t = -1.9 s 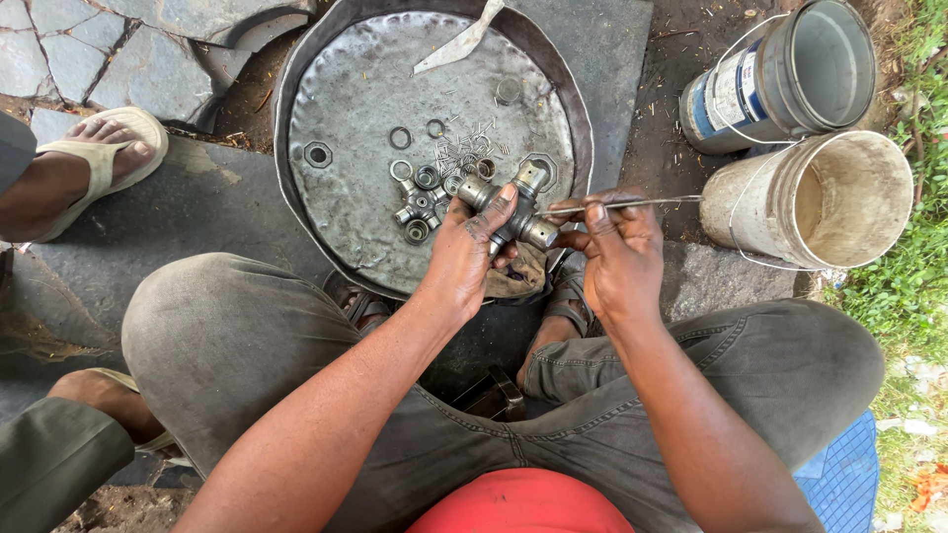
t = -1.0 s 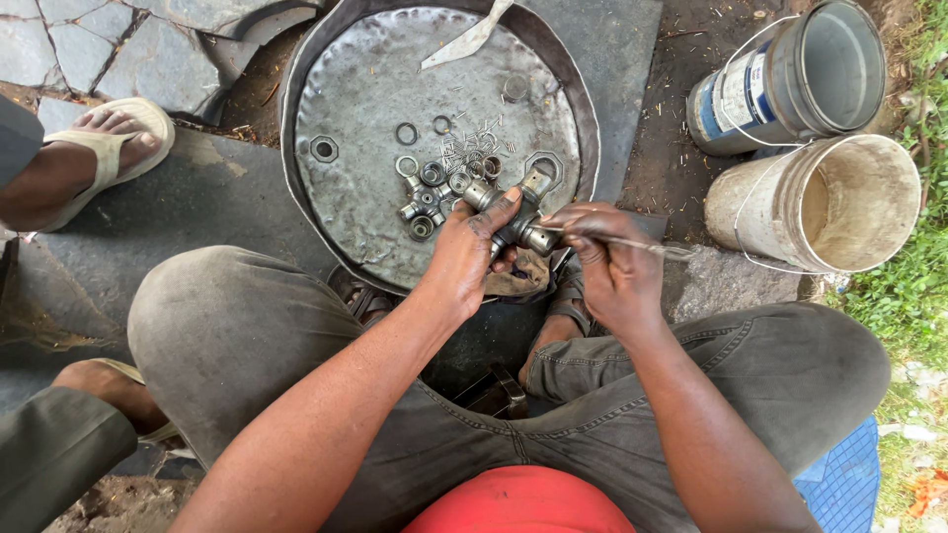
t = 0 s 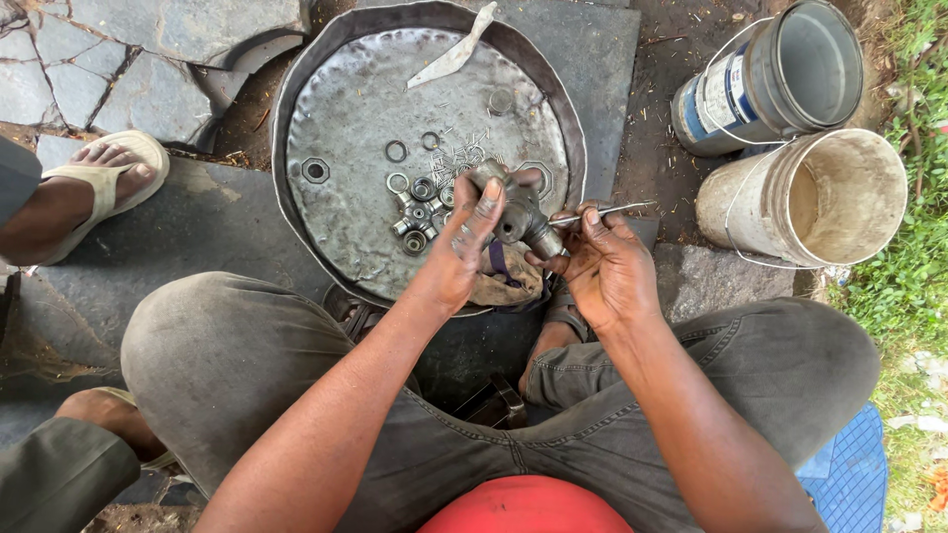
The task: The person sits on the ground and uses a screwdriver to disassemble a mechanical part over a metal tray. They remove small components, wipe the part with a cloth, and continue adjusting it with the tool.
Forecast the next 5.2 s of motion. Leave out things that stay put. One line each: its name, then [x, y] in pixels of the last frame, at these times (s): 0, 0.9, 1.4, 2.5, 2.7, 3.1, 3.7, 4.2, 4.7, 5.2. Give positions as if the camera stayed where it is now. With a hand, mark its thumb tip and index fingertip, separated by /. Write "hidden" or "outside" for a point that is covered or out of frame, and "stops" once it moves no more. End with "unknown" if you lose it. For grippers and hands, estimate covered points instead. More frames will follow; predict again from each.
metal universal joint cross: [515, 212] [497, 219] [491, 228] [488, 233] [485, 233] [483, 234] [482, 236] [478, 226] [479, 227] [489, 227]
thin flat metal tool: [601, 212] [600, 213] [598, 212] [586, 229] [579, 224] [575, 235] [591, 220] [603, 208] [549, 286] [615, 227]
left hand: [494, 193]/[507, 176] [502, 210]/[487, 195] [501, 211]/[482, 201] [503, 207]/[478, 214] [498, 208]/[478, 214] [495, 210]/[476, 210] [489, 210]/[467, 222] [492, 210]/[446, 195] [493, 215]/[465, 204] [494, 210]/[466, 197]
right hand: [595, 211]/[584, 212] [574, 218]/[569, 214] [566, 219]/[566, 214] [541, 239]/[539, 232] [541, 236]/[539, 227] [535, 237]/[533, 232] [514, 268]/[508, 254] [572, 217]/[567, 213] [524, 274]/[509, 265] [577, 211]/[566, 195]

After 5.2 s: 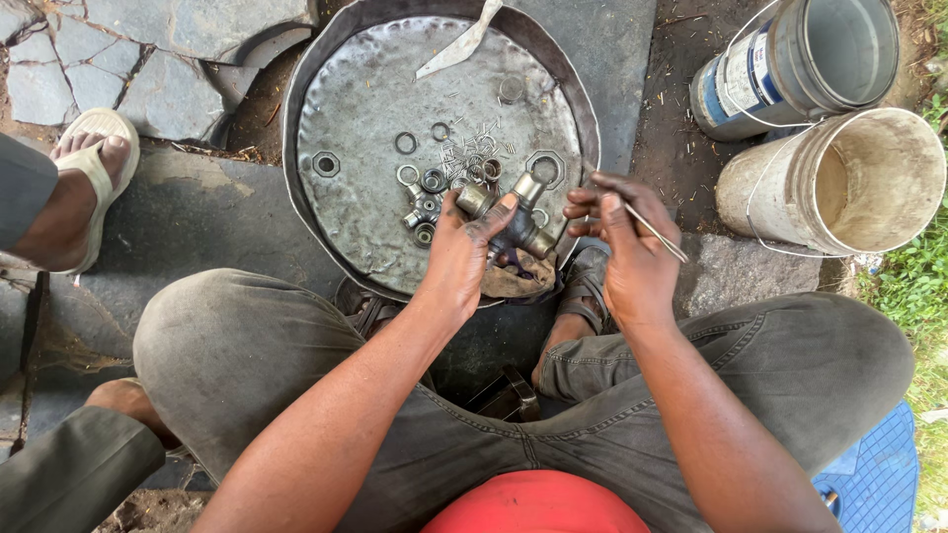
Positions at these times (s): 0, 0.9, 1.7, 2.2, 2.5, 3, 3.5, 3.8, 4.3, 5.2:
metal universal joint cross: [508, 221] [526, 243] [489, 226] [500, 228] [498, 229] [497, 233] [493, 230] [500, 232] [503, 241] [504, 242]
thin flat metal tool: [638, 218] [605, 209] [604, 216] [609, 227] [606, 231] [598, 241] [579, 292] [595, 244] [573, 291] [583, 260]
left hand: [512, 204]/[485, 191] [529, 218]/[515, 208] [473, 189]/[477, 194] [503, 198]/[478, 197] [499, 197]/[474, 198] [499, 198]/[481, 203] [495, 194]/[474, 198] [501, 191]/[481, 198] [513, 209]/[489, 215] [510, 205]/[486, 211]
right hand: [597, 203]/[586, 186] [580, 205]/[566, 191] [587, 217]/[573, 217] [558, 228]/[559, 222] [550, 229]/[551, 225] [551, 238]/[549, 234] [542, 277]/[532, 271] [556, 248]/[558, 235] [546, 267]/[535, 253] [535, 257]/[540, 241]

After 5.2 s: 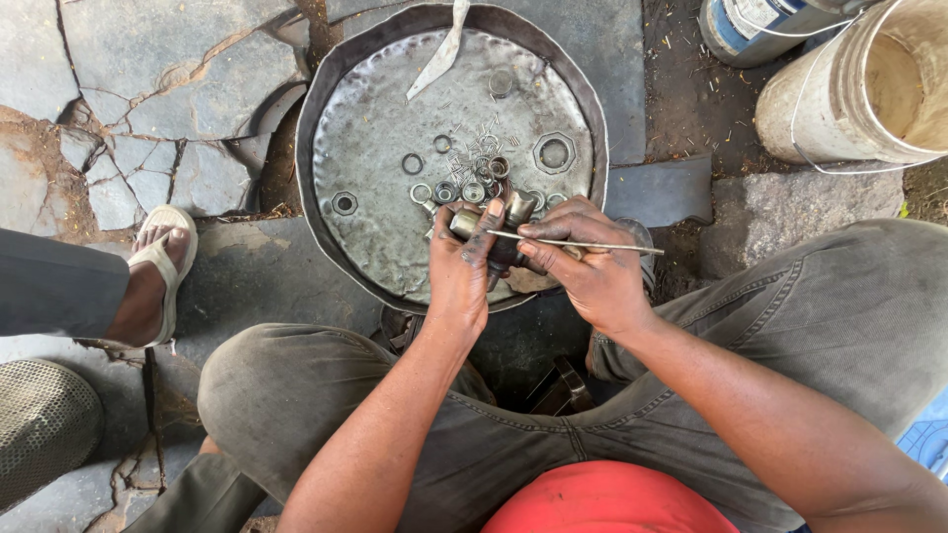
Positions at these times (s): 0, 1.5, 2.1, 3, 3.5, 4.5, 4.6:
metal universal joint cross: [499, 240] [488, 235] [507, 222] [483, 226] stops
thin flat metal tool: [575, 244] [597, 242] [605, 216] [609, 232] [601, 204] [583, 256] [592, 240]
left hand: [493, 204]/[478, 212] [468, 197]/[461, 201] [475, 202]/[472, 177] [468, 201]/[457, 194] stops
right hand: [523, 252]/[526, 234] [546, 245]/[539, 239] [555, 209]/[536, 213] [554, 227]/[542, 218] [557, 211]/[538, 217] [527, 255]/[520, 245] [537, 237]/[526, 230]

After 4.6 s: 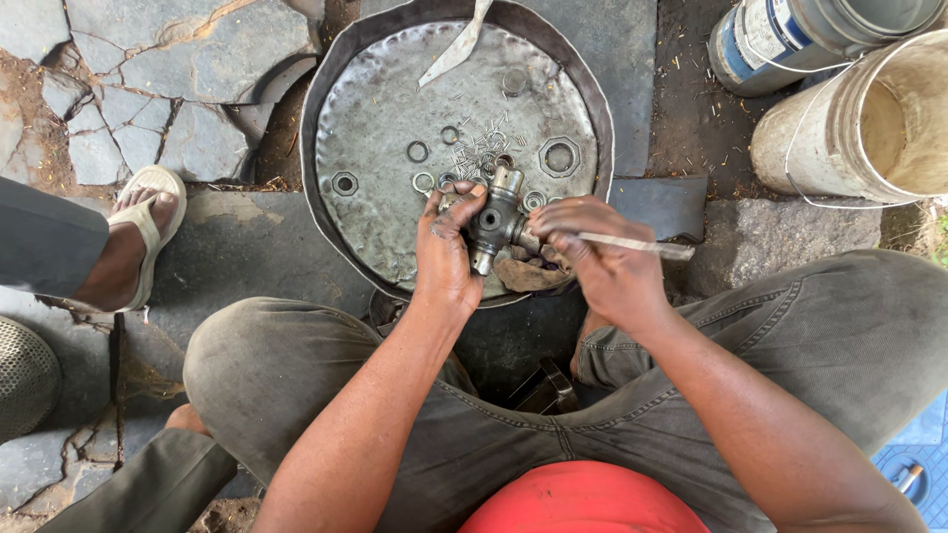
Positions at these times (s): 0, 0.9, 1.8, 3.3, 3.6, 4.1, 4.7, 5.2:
metal universal joint cross: [495, 221] [484, 231] [503, 234] [515, 242] [522, 239] [520, 239] [522, 235] [522, 230]
thin flat metal tool: [610, 241] [613, 225] [625, 214] [623, 213] [627, 210] [629, 220] [637, 205] [612, 220]
left hand: [478, 198]/[467, 187] [458, 195]/[482, 191] [480, 205]/[481, 199] [494, 211]/[491, 203] [487, 208]/[486, 189] [499, 210]/[494, 198] stops
right hand: [555, 233]/[543, 226] [571, 229]/[547, 229] [591, 219]/[566, 219] [591, 224]/[574, 226] [591, 219]/[575, 225] [590, 224]/[574, 228] [584, 224]/[571, 228] [555, 245]/[550, 244]

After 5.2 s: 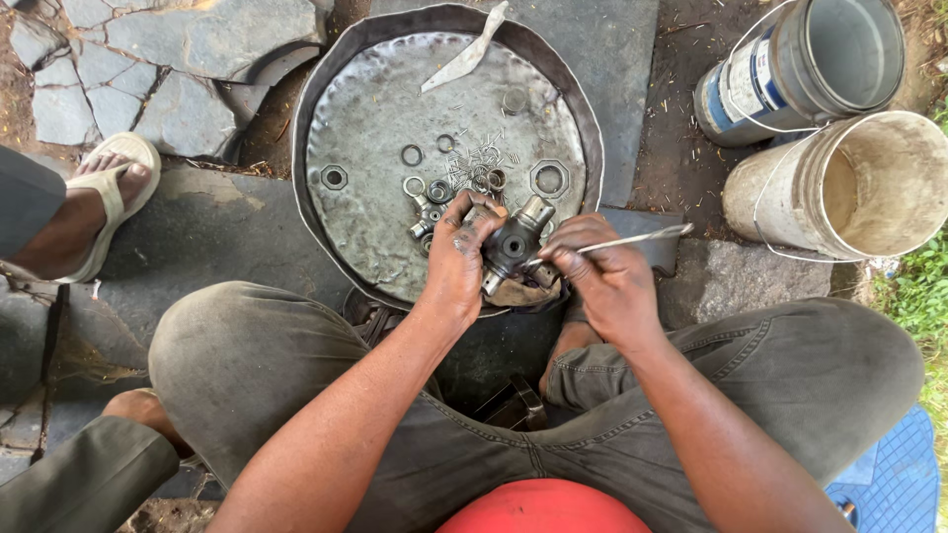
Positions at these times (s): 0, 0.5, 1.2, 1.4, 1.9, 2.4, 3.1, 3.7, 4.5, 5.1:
metal universal joint cross: [512, 246] [522, 258] [520, 253] [525, 257] [519, 256] [517, 256] [520, 255] [514, 240] [630, 256] [625, 305]
thin flat metal tool: [607, 244] [611, 244] [626, 236] [636, 231] [612, 264] [604, 263] [608, 278] [588, 234] [680, 197] [684, 228]
left hand: [497, 219]/[491, 208] [480, 194]/[503, 210] [483, 205]/[498, 205] [491, 207]/[493, 199] [500, 208]/[509, 204] [506, 216]/[511, 198] [507, 213]/[510, 197] [506, 212]/[503, 192] [618, 309]/[594, 215] [614, 321]/[590, 245]
right hand: [552, 262]/[546, 261] [565, 245]/[555, 238] [581, 232]/[569, 228] [585, 233]/[571, 231] [557, 249]/[552, 236] [551, 248]/[548, 234] [550, 251]/[545, 237] [556, 205]/[527, 220] [695, 158]/[651, 194] [712, 206]/[605, 241]

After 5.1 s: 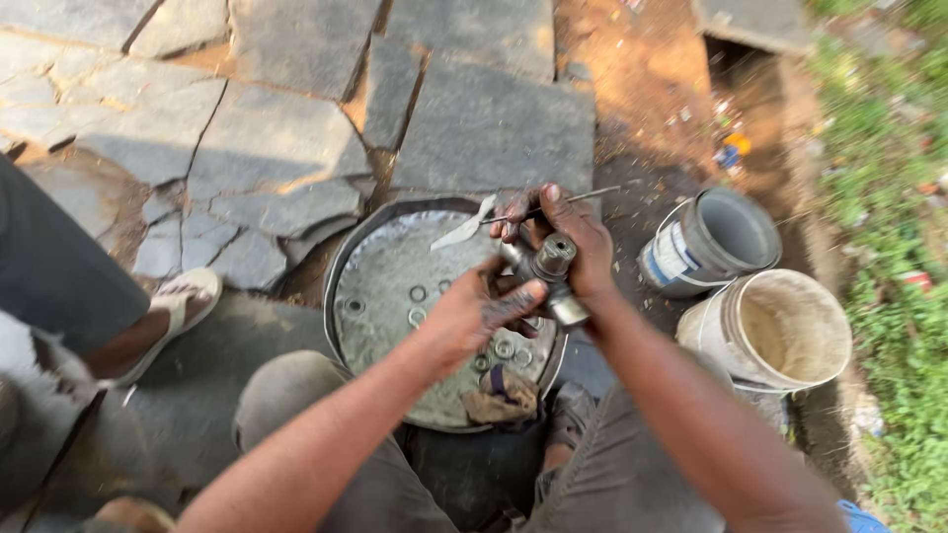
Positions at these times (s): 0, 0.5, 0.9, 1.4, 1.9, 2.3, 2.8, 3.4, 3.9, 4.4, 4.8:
metal universal joint cross: [545, 275] [464, 217] [465, 228] [479, 245] [487, 251] [493, 248] [489, 247] [487, 241] [484, 246] [489, 246] [499, 245]
thin flat metal tool: [551, 206] [577, 192] [594, 210] [576, 203] [576, 208] [576, 209] [561, 219] [556, 228] [569, 236] [575, 265] [592, 273]
left hand: [542, 290]/[539, 267] [415, 195]/[473, 174] [414, 191]/[469, 202] [439, 195]/[476, 207] [447, 201]/[489, 212] [450, 203]/[489, 210] [447, 206]/[486, 218] [448, 203]/[485, 220] [444, 206]/[488, 224] [452, 208]/[493, 230] [469, 208]/[500, 239]
right hand: [554, 187]/[519, 220] [544, 176]/[527, 172] [581, 214]/[564, 201] [554, 218]/[541, 216] [547, 224]/[537, 218] [548, 221]/[537, 218] [536, 236]/[531, 230] [533, 238]/[527, 232] [538, 243]/[532, 232] [515, 253]/[505, 242] [524, 252]/[517, 241]

